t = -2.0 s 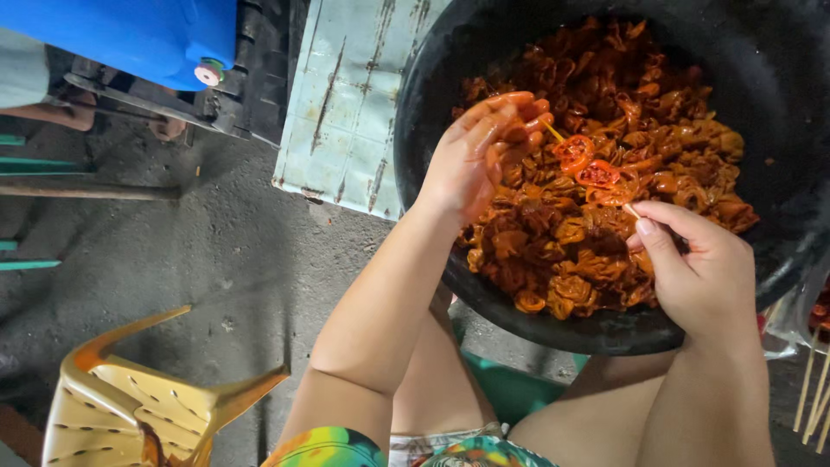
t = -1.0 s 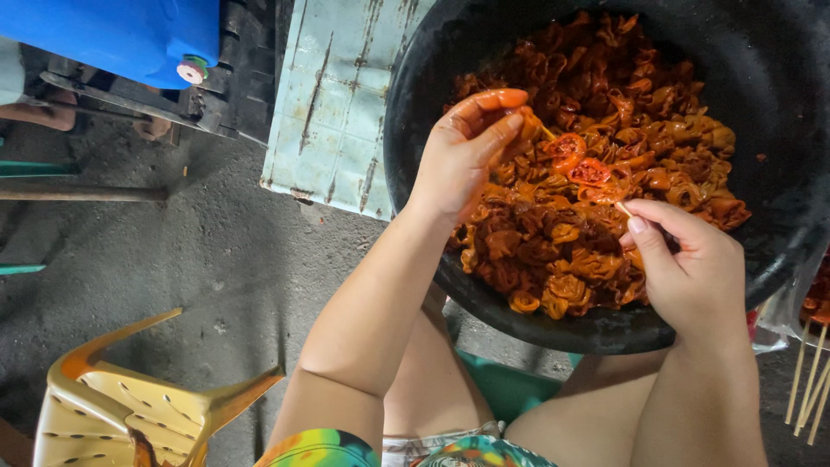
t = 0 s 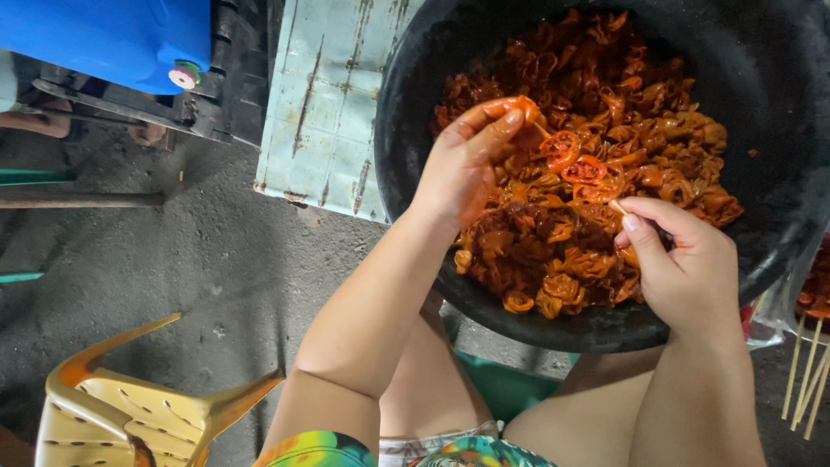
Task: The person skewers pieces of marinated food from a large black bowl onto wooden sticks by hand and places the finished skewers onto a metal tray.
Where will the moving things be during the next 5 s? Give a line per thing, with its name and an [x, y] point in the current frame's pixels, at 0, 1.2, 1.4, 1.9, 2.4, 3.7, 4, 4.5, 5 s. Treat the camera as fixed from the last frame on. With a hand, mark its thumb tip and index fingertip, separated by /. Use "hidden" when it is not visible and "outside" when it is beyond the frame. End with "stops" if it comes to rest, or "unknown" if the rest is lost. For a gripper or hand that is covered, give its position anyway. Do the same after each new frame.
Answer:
wooden skewer: [591, 179] [591, 180] [587, 177] [586, 174] [625, 143] [606, 162] [612, 161] [590, 189] [581, 185]
marinated food piece: [525, 115] [537, 109] [551, 132] [551, 126] [596, 96] [570, 120] [577, 119] [550, 156] [544, 152]
marinated food piece: hidden hidden hidden hidden hidden hidden [487, 108] [501, 125] [510, 122]
left hand: [509, 113]/[519, 105] [526, 124]/[533, 93] [540, 142]/[556, 97] [541, 121]/[543, 117] [435, 150]/[441, 153] [475, 152]/[466, 146] [485, 131]/[492, 116] [490, 118]/[492, 94] [501, 122]/[499, 107]
right hand: [630, 220]/[625, 205] [621, 217]/[618, 201] [621, 217]/[618, 199] [617, 213]/[614, 195] [653, 199]/[652, 184] [643, 208]/[640, 193] [649, 208]/[646, 190] [631, 223]/[624, 207] [619, 224]/[611, 207]

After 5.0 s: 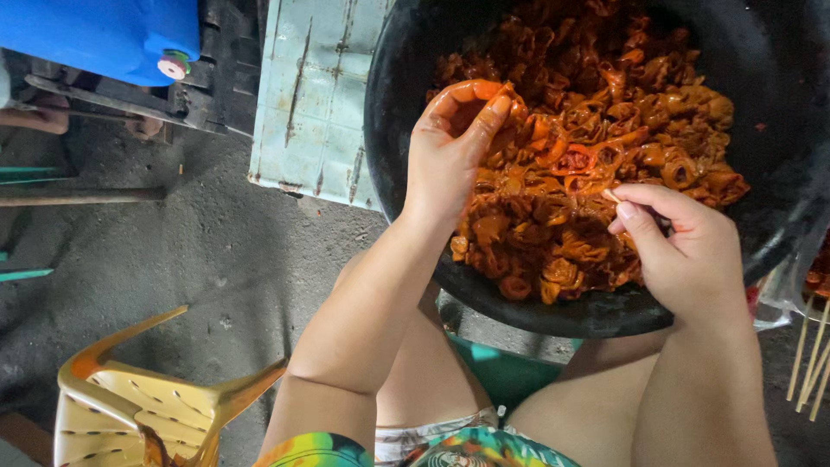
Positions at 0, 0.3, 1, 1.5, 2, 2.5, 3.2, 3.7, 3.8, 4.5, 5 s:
wooden skewer: [582, 169] [584, 168] [584, 170] [584, 164] [566, 142] [625, 123] [751, 269] outside outside outside hidden
marinated food piece: [508, 105] [516, 99] [526, 110] [532, 99] [514, 72] [595, 21] [729, 163] outside outside hidden hidden
left hand: [499, 106]/[496, 90] [506, 115]/[508, 92] [537, 114]/[542, 102] [554, 130]/[552, 101] [566, 138]/[549, 80] [584, 178]/[556, 82] [526, 212]/[517, 188] [528, 223]/[512, 206] [528, 222]/[515, 205] [534, 226]/[522, 212] [545, 225]/[540, 208]
right hand: [622, 208]/[614, 191] [621, 208]/[613, 191] [615, 203]/[606, 186] [614, 205]/[606, 189] [608, 207]/[592, 200] [647, 194]/[628, 190] [754, 344]/[746, 333] outside outside outside outside

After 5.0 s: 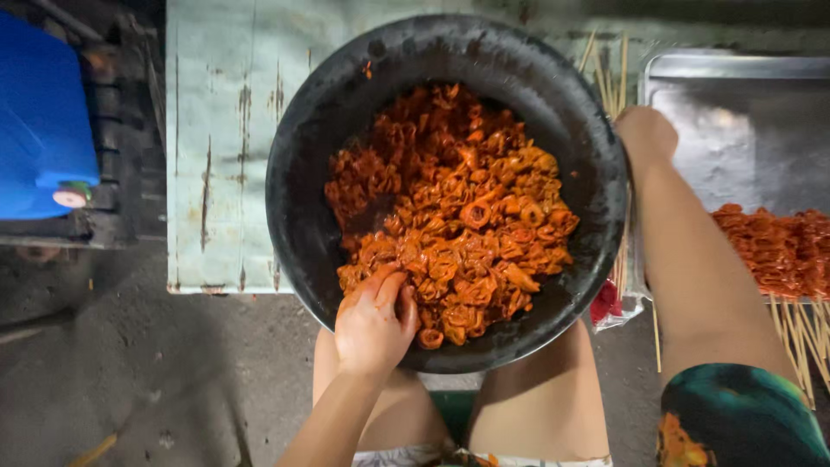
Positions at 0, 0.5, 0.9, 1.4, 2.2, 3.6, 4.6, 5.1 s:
wooden skewer: hidden hidden [739, 25] [630, 320] [648, 239] [450, 230] [443, 249] [435, 243]
marinated food ring: hidden hidden hidden hidden [426, 185] [363, 200] [367, 200] [388, 211]
left hand: [408, 289]/[400, 276] [411, 287]/[404, 274] [411, 286]/[404, 276] [420, 280]/[411, 260] [427, 206]/[424, 188] [360, 200]/[368, 189] [360, 203]/[360, 197] [378, 211]/[385, 201]
right hand: [619, 123]/[620, 123] [659, 73]/[658, 69] outside [614, 340]/[603, 335] [665, 236]/[641, 242] [484, 260]/[471, 236] [478, 274]/[462, 253] [469, 272]/[456, 251]

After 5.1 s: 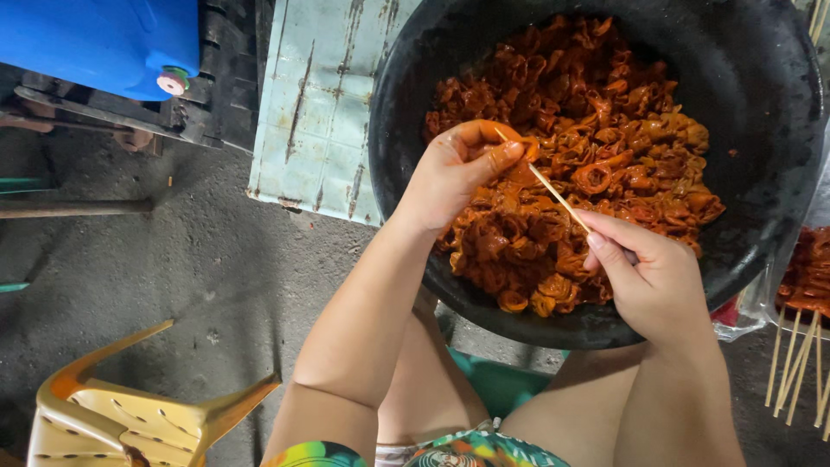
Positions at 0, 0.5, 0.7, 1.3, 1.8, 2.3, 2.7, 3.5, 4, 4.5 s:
wooden skewer: [560, 200] [578, 179] [623, 154] [559, 203] [561, 202] [561, 190] [600, 168] [593, 172] [640, 163] [628, 152]
marinated food ring: [521, 150] [544, 130] [607, 97] [519, 161] [524, 159] [569, 198] [603, 181] [594, 179] [638, 155] [627, 146]
marinated food piece: hidden hidden [525, 188] [481, 119] [500, 132] [553, 180] [595, 158] [585, 156] [638, 127] [625, 119]
left hand: [512, 148]/[520, 140] [533, 177]/[543, 171] [529, 182]/[537, 176] [466, 116]/[467, 102] [486, 126]/[482, 117] [547, 175]/[548, 159] [487, 175]/[481, 169] [490, 134]/[502, 120] [451, 139]/[461, 139] [478, 148]/[475, 143]
right hand: [595, 239]/[583, 213] [607, 229]/[598, 201] [634, 219]/[630, 189] [598, 249]/[588, 221] [598, 248]/[587, 219] [589, 238]/[583, 214] [622, 226]/[619, 202] [618, 221]/[614, 198] [640, 203]/[625, 212] [631, 190]/[618, 196]

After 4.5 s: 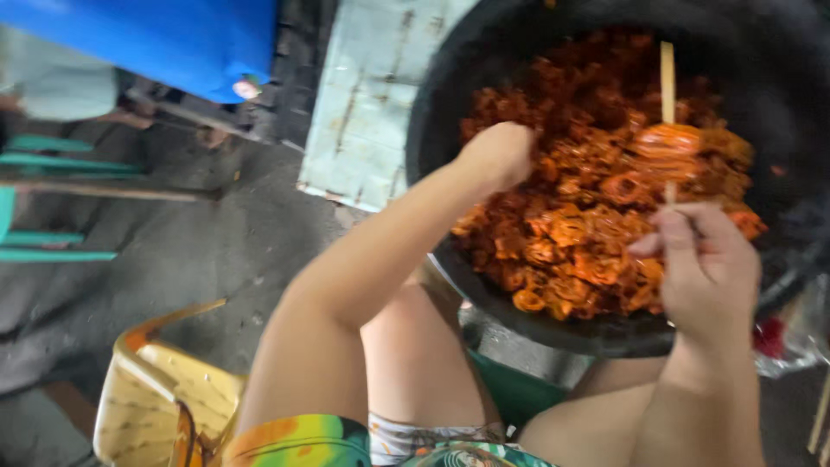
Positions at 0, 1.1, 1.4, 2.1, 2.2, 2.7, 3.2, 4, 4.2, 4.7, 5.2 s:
wooden skewer: [670, 175] [600, 205] [604, 211] [601, 206] [601, 206] [654, 180] [665, 173] [612, 202] [623, 195] [640, 195] [618, 203]
marinated food ring: [669, 169] [605, 210] [607, 214] hidden hidden hidden hidden hidden hidden hidden hidden
marinated food piece: [669, 141] [591, 197] [595, 201] hidden hidden hidden hidden hidden hidden hidden hidden
marinated food piece: hidden [526, 134] [544, 142] [577, 177] [579, 177] [639, 141] [650, 135] hidden hidden hidden hidden
left hand: [522, 163]/[519, 158] [513, 134]/[512, 114] [537, 136]/[537, 125] [585, 184]/[596, 168] [584, 182]/[593, 170] [565, 171]/[569, 150] [532, 151]/[536, 145] [534, 124]/[536, 109] [533, 136]/[531, 116] [546, 168]/[544, 164] [519, 134]/[533, 128]
right hand: [670, 214]/[657, 219] [633, 241]/[633, 226] [633, 247]/[632, 232] [627, 250]/[624, 234] [627, 249]/[622, 235] [670, 226]/[667, 214] [685, 227]/[684, 217] [647, 242]/[642, 227] [655, 238]/[650, 224] [669, 237]/[665, 225] [654, 245]/[648, 230]

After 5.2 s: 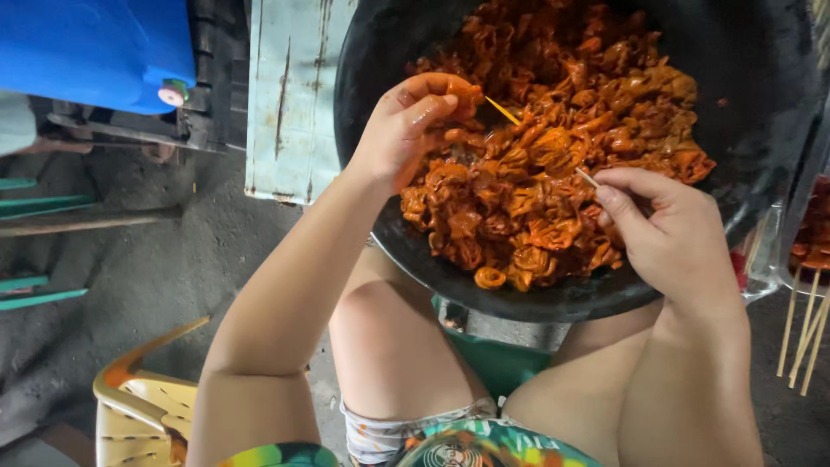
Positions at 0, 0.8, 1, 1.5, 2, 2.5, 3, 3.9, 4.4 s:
wooden skewer: [564, 158] [552, 159] [555, 160] [572, 148] [594, 135] [601, 137] stops
marinated food piece: [464, 101] [505, 118] [510, 116] [527, 96] [554, 79] [563, 82] [561, 79] [559, 84] [562, 86]
left hand: [451, 103]/[465, 94] [498, 126]/[510, 92] [501, 120]/[496, 74] [514, 127]/[518, 78] [489, 139]/[491, 138] [472, 129]/[465, 109] [462, 110]/[481, 90] [470, 84]/[482, 56] [473, 128]/[477, 130]
right hand: [605, 196]/[598, 182] [591, 193]/[585, 181] [590, 194]/[582, 183] [602, 184]/[596, 175] [625, 181]/[620, 171] [630, 180]/[626, 168] stops

